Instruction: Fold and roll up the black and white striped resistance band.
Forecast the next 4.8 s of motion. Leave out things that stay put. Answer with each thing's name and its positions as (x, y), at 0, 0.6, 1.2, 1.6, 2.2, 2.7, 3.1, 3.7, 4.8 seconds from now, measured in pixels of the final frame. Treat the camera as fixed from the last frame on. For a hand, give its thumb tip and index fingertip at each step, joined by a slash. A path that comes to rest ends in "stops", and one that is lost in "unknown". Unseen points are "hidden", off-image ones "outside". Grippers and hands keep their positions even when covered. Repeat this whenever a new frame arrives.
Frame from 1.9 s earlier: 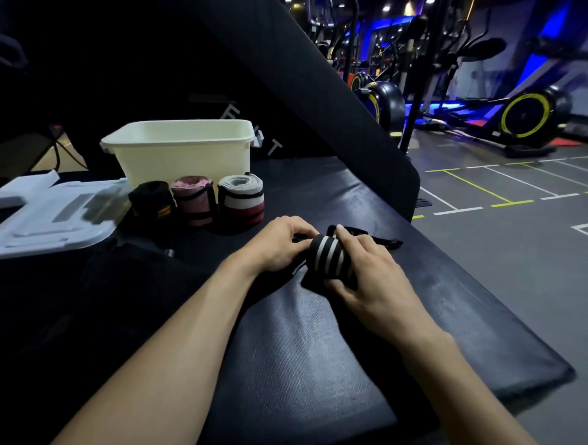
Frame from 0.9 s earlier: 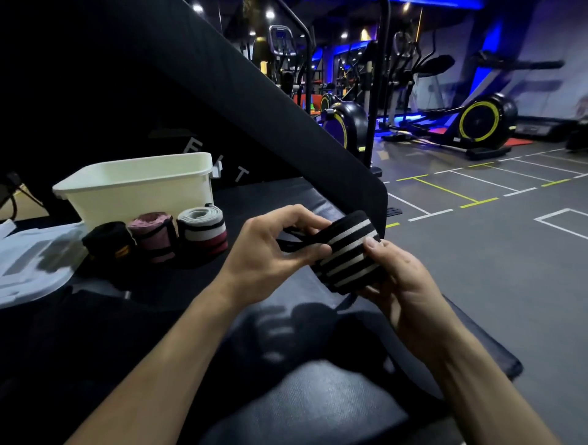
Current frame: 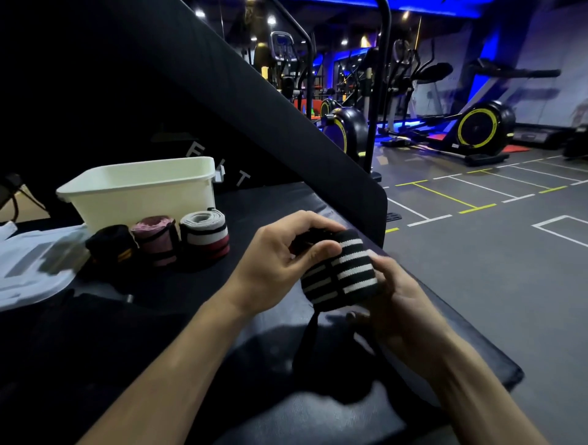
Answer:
black and white striped band: (338, 270) (351, 261) (358, 274) (364, 264) (367, 259) (348, 264) (341, 253) (361, 262) (349, 274)
left hand: (335, 241)/(339, 229) (329, 258)/(329, 211) (334, 264)/(326, 245) (289, 197)/(315, 227) (307, 222)/(312, 203) (338, 246)/(329, 231) (311, 224)/(320, 215) (335, 250)/(342, 231) (314, 246)/(324, 263)
right hand: (360, 252)/(336, 264) (360, 262)/(338, 258) (372, 254)/(317, 265) (344, 277)/(366, 251) (350, 272)/(374, 245) (368, 253)/(323, 247) (368, 249)/(361, 252) (332, 281)/(357, 253) (339, 290)/(341, 254)

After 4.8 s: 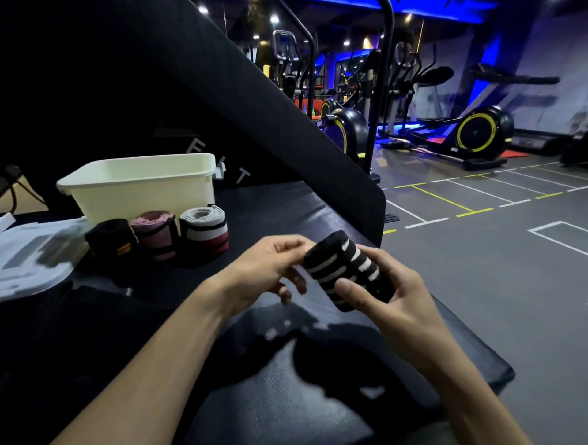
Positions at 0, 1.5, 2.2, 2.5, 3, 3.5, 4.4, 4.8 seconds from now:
black and white striped band: (347, 272) (308, 239) (320, 236) (331, 255) (335, 311) (307, 238) (117, 243) (94, 265)
left hand: (314, 244)/(323, 261) (315, 235)/(301, 210) (310, 222)/(330, 230) (322, 233)/(348, 258) (342, 281)/(342, 305) (297, 228)/(314, 212) (135, 244)/(120, 219) (103, 264)/(82, 244)
right hand: (338, 287)/(340, 252) (348, 278)/(350, 282) (363, 248)/(357, 257) (363, 252)/(363, 262) (344, 259)/(340, 278) (360, 253)/(346, 266) (269, 312)/(261, 299) (253, 325)/(245, 319)

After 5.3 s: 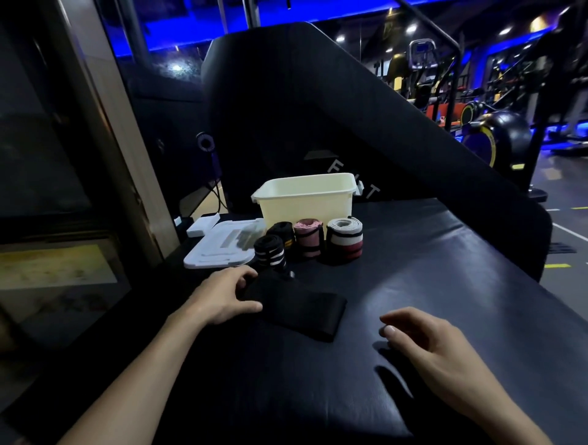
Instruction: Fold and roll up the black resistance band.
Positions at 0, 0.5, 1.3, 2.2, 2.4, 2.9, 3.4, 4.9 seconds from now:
black resistance band: (292, 305) (292, 309) (466, 339) (379, 321) (373, 321) (401, 313) (427, 329) (408, 307)
black resistance band: hidden hidden (223, 295) (223, 295) (223, 295) (223, 295) (223, 295) (293, 302)
left hand: (261, 307)/(256, 277) (271, 284)/(265, 280) (393, 377)/(387, 338) (347, 302)/(355, 313) (338, 310)/(343, 310) (376, 339)/(381, 332) (292, 299)/(293, 287) (212, 260)/(227, 252)
right hand: (384, 331)/(380, 324) (385, 343)/(382, 326) (508, 283)/(488, 272) (435, 227)/(432, 247) (385, 273)/(400, 286) (383, 282)/(394, 259) (388, 314)/(388, 301) (329, 312)/(318, 308)

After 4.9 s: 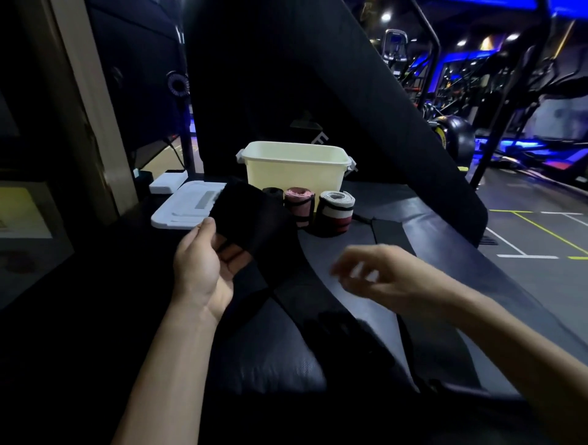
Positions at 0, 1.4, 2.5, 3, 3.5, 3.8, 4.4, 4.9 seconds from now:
black resistance band: (427, 321) (427, 321) (427, 321) (427, 321) (427, 321) (428, 287) (415, 270) (436, 276)
black resistance band: (289, 271) (440, 279) (421, 284) (417, 285) (412, 280) (414, 281) (407, 268) (418, 273)
left hand: (213, 218)/(230, 210) (424, 278)/(441, 272) (426, 296)/(431, 304) (430, 314)/(415, 315) (430, 327)/(396, 318) (429, 334)/(428, 319) (425, 309)/(430, 311) (434, 329)/(437, 321)
right hand: (344, 281)/(333, 276) (452, 232)/(446, 199) (420, 240)/(401, 234) (388, 258)/(404, 254) (435, 323)/(429, 304) (436, 316)/(439, 296) (416, 271)/(437, 282) (453, 323)/(472, 352)

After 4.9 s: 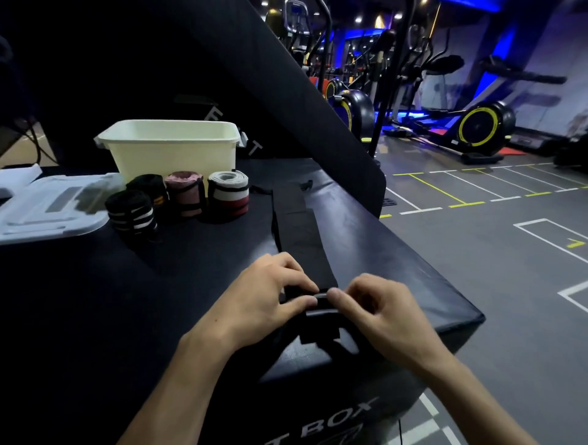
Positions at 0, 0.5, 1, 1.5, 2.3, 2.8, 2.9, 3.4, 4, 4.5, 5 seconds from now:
black resistance band: (304, 246) (311, 252) (309, 250) (303, 244) (304, 242) (306, 242) (306, 243) (308, 245) (325, 258) (324, 244) (322, 260)
left hand: (317, 300)/(320, 291) (320, 306)/(322, 306) (308, 299)/(312, 285) (313, 296)/(318, 278) (314, 298)/(321, 276) (334, 314)/(337, 280) (331, 312)/(337, 276) (333, 317)/(342, 280) (354, 338)/(371, 324) (358, 280)/(363, 273) (310, 262)/(315, 244)
right hand: (330, 291)/(351, 313) (335, 348)/(345, 332) (326, 333)/(334, 322) (345, 309)/(348, 296) (341, 311)/(342, 300) (345, 308)/(356, 293) (344, 308)/(355, 287) (348, 313)/(349, 303) (370, 334)/(372, 326) (364, 358)/(366, 352) (365, 365)/(369, 360)

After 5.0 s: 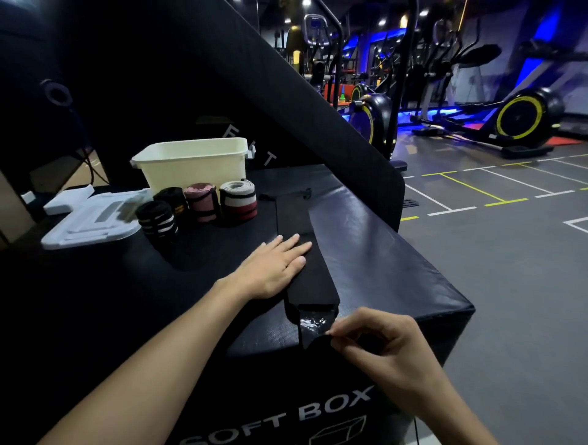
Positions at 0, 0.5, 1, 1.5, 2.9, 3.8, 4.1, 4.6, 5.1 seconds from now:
left hand: (303, 257)/(310, 241) (295, 242)/(298, 229) (297, 246)/(275, 248) (285, 231)/(280, 236) (317, 319)/(323, 309) (323, 317)/(323, 311) (324, 314)/(318, 312) (320, 313)/(316, 318) (322, 303)/(313, 302)
right hand: (334, 341)/(334, 335) (330, 339)/(328, 334) (332, 340)/(331, 336) (331, 306)/(330, 302) (332, 326)/(332, 317) (330, 327)/(328, 321) (326, 325)/(323, 322) (328, 320)/(325, 321) (324, 310)/(323, 314)

